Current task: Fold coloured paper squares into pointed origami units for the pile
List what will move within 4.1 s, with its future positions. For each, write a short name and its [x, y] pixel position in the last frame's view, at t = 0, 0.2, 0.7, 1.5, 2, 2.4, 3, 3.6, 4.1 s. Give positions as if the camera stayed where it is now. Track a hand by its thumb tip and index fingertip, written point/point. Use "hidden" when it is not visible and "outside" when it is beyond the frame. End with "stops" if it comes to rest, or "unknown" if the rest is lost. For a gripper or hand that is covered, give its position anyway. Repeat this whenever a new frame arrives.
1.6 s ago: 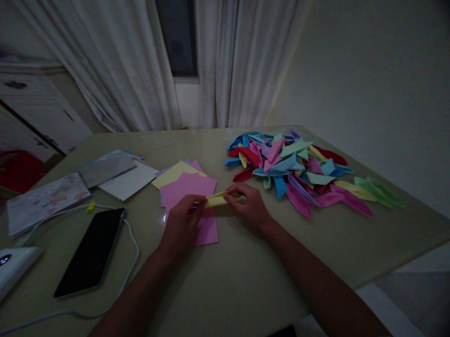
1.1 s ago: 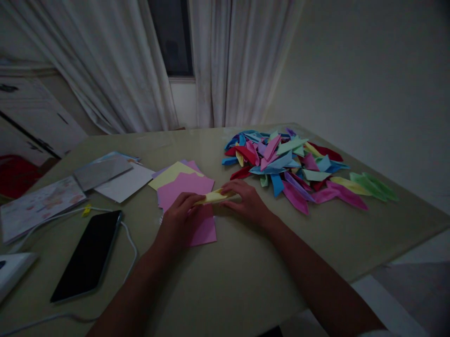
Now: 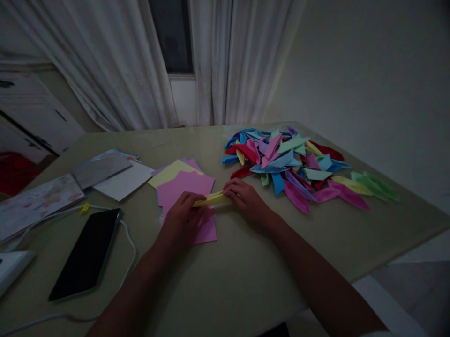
left hand: [206, 206]/[207, 202] [202, 204]/[205, 206] [201, 202]/[204, 207] [202, 203]/[204, 200] [203, 203]/[202, 199] [200, 199]/[199, 198] [204, 205]/[205, 208] [202, 205]/[202, 208] [201, 203]/[202, 202]
right hand: [224, 192]/[222, 197] [223, 196]/[223, 194] [227, 190]/[226, 194] [221, 206]/[223, 196] [222, 203]/[223, 198] [226, 196]/[223, 200] [221, 201]/[223, 200] [230, 194]/[232, 197] [229, 198]/[233, 188]

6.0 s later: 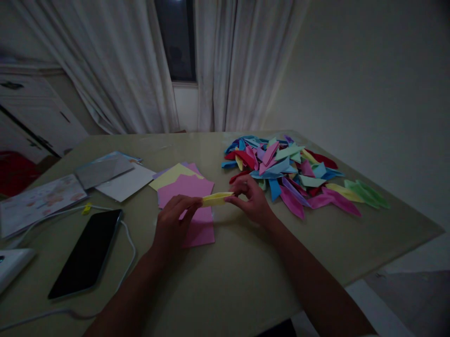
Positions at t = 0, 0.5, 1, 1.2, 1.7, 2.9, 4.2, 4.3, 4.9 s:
yellow folded paper: [215, 198] [214, 200] [214, 205] [213, 203] [213, 203] [209, 208] [211, 204] stops
left hand: [198, 203]/[202, 198] [200, 203]/[199, 197] [203, 211]/[207, 207] [201, 209]/[205, 209] [207, 212]/[211, 208] [203, 204]/[207, 202] [204, 208]/[207, 201] stops
right hand: [225, 199]/[229, 188] [228, 191]/[225, 191] [220, 199]/[217, 197] [220, 201]/[216, 194] [218, 204]/[214, 194] [220, 199]/[219, 190] [217, 205]/[217, 201] [217, 205]/[217, 201] [216, 209]/[214, 204]

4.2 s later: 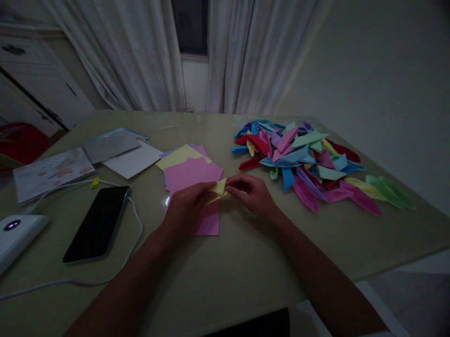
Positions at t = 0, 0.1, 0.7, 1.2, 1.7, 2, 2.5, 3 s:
yellow folded paper: [219, 189] [219, 189] [218, 187] [217, 190] [216, 192] [218, 193] [216, 198] [220, 191]
right hand: [226, 190]/[226, 186] [226, 190]/[226, 186] [225, 194]/[223, 189] [223, 195]/[221, 190] [219, 200]/[222, 186] [222, 195]/[223, 183] [223, 192]/[223, 189] [238, 181]/[238, 185]

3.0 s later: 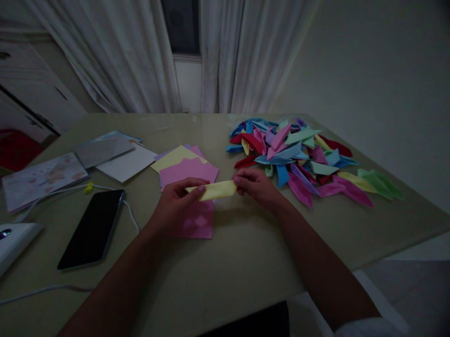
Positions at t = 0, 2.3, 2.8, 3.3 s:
yellow folded paper: [217, 190] [264, 150] stops
stack of coloured paper squares: [188, 173] [188, 173] [188, 173] [186, 187]

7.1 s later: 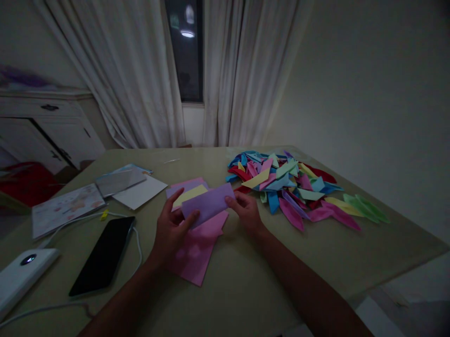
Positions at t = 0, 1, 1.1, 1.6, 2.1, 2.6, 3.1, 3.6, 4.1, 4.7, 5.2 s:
purple paper square: [208, 203] [207, 245] [210, 248] [211, 247] [212, 246] [212, 241] [204, 237] [197, 222] [202, 218] [210, 209] [211, 209]
left hand: [198, 210]/[186, 191] [205, 217]/[205, 216] [205, 218]/[205, 212] [204, 218]/[203, 208] [204, 217]/[203, 211] [202, 216]/[200, 209] [196, 208]/[191, 203] [186, 202]/[183, 204] [189, 203]/[189, 203] [192, 211]/[183, 208] [193, 210]/[183, 212]
right hand: [225, 197]/[227, 204] [212, 219]/[213, 205] [212, 219]/[213, 205] [212, 219]/[214, 203] [212, 220]/[214, 204] [213, 216]/[213, 202] [211, 211]/[210, 221] [213, 217]/[210, 222] [219, 201]/[220, 208] [224, 197]/[226, 201] [225, 197]/[226, 199]

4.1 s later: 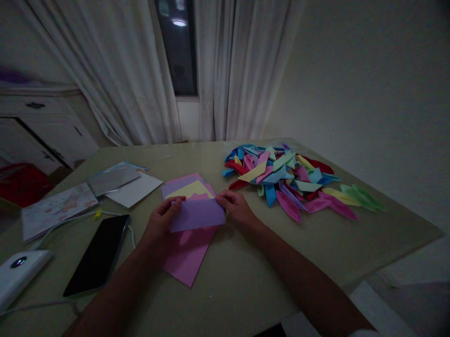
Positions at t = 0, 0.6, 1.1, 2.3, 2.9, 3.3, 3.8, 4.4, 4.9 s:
purple paper square: [198, 214] [205, 205] [207, 204] [204, 193] [205, 193] [202, 188] [202, 189] [203, 195] [204, 195]
left hand: [183, 199]/[184, 200] [187, 207]/[177, 205] [188, 207]/[178, 208] [183, 209]/[179, 183] [192, 205]/[192, 201] [195, 208]/[186, 192] [194, 206]/[185, 193] [189, 202]/[175, 187] [195, 207]/[194, 211]
right hand: [214, 197]/[217, 203] [220, 193]/[223, 196] [221, 192]/[223, 194] [224, 203]/[221, 194] [223, 195]/[227, 203] [222, 195]/[226, 193] [222, 194]/[228, 193] [221, 195]/[228, 192] [224, 189]/[226, 184]

